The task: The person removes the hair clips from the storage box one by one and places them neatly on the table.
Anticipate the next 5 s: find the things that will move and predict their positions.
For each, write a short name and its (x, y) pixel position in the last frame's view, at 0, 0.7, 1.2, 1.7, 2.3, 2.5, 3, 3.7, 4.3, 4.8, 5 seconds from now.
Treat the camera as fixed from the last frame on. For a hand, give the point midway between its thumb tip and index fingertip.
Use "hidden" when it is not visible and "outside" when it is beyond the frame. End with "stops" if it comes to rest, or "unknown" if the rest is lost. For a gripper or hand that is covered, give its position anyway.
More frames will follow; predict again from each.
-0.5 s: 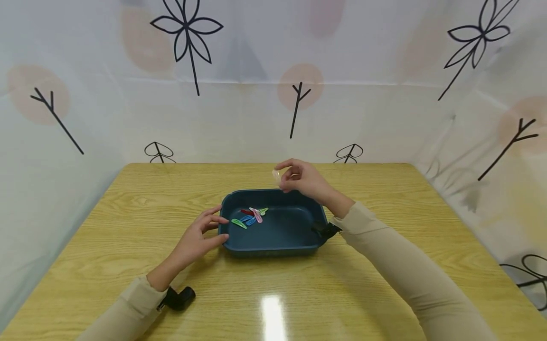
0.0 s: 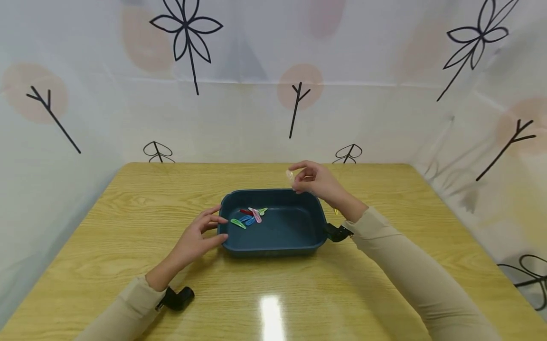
cream hair clip: (291, 177) (310, 180) (324, 185) (334, 186) (341, 193) (344, 196) (348, 203) (347, 208) stops
right hand: (298, 177) (319, 181) (331, 184) (343, 186) (351, 192) (355, 194) (357, 201) (355, 206) (356, 208) (356, 193) (349, 184)

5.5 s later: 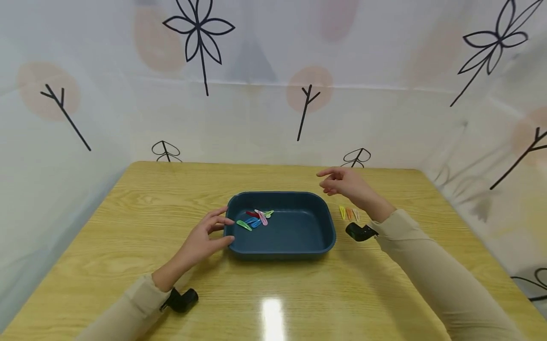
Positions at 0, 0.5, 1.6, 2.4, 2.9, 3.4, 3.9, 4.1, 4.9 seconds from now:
pink hair clip: (263, 219) (263, 219) (263, 219) (265, 223) (262, 224) (264, 227) (264, 220) (265, 215) (280, 199)
right hand: (327, 180) (304, 182) (275, 212) (269, 221) (271, 224) (270, 226) (271, 222) (270, 216) (282, 197)

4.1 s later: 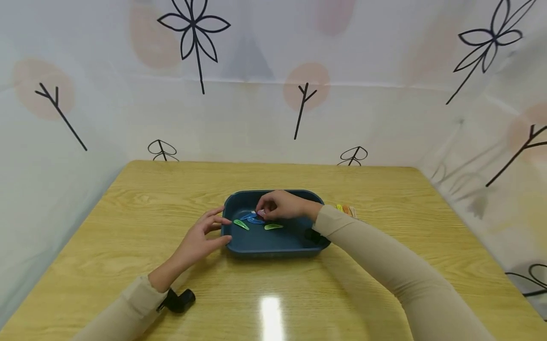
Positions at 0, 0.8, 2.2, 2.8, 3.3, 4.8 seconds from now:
pink hair clip: (262, 213) (276, 197) (333, 196) (349, 203) (358, 209) (361, 213)
right hand: (267, 215) (279, 195) (339, 193) (355, 198) (368, 204) (369, 210)

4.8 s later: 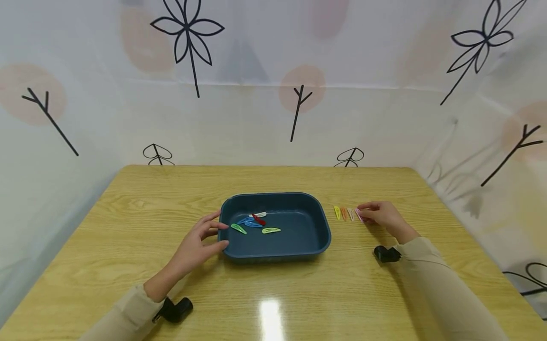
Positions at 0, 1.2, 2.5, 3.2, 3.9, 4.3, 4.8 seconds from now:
light lime hair clip: (271, 230) (271, 230) (271, 230) (269, 230) (268, 224) (267, 218) (279, 204)
right hand: (366, 210) (332, 187) (277, 215) (275, 228) (275, 224) (274, 217) (286, 205)

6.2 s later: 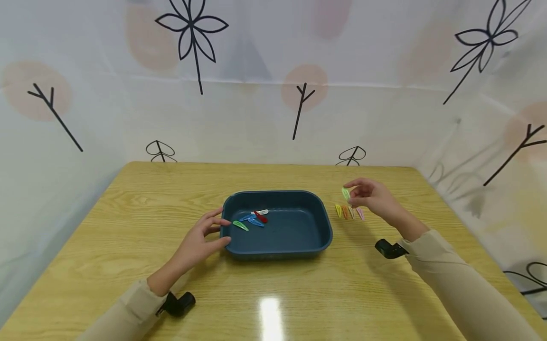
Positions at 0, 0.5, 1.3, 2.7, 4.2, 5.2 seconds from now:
light lime hair clip: (346, 195) (355, 202) (368, 211) stops
right hand: (355, 194) (363, 200) (377, 210) (375, 193) (322, 180) (282, 191)

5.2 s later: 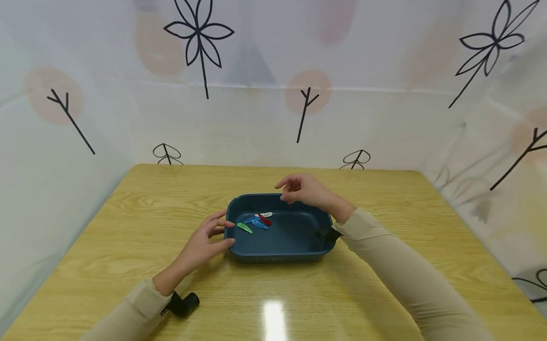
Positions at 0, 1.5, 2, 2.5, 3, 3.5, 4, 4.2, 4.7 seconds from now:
green hair clip: (244, 227) (244, 227) (244, 227) (244, 226) (244, 228) (247, 220) (252, 212) (256, 207) (276, 196)
right hand: (286, 194) (258, 217) (253, 223) (252, 225) (251, 227) (253, 219) (258, 212) (263, 206) (282, 195)

